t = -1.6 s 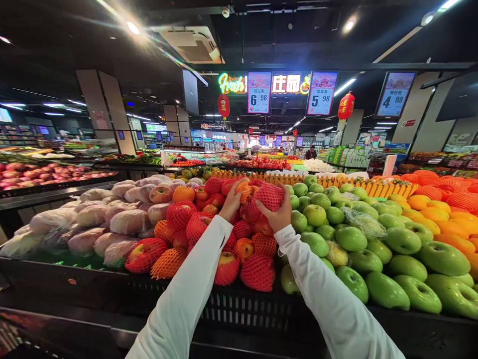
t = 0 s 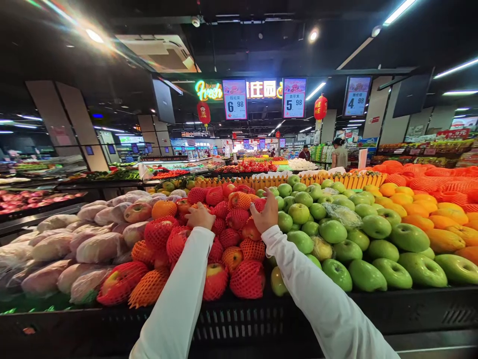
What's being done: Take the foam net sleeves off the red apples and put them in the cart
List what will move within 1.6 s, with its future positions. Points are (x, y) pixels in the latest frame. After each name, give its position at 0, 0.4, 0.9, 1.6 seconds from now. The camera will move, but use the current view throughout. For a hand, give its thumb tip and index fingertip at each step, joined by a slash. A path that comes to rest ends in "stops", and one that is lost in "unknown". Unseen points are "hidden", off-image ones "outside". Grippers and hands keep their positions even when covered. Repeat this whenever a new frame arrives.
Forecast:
left hand: (214, 216)/(200, 207) (216, 204)/(199, 196) (218, 209)/(211, 200) (212, 208)/(195, 212)

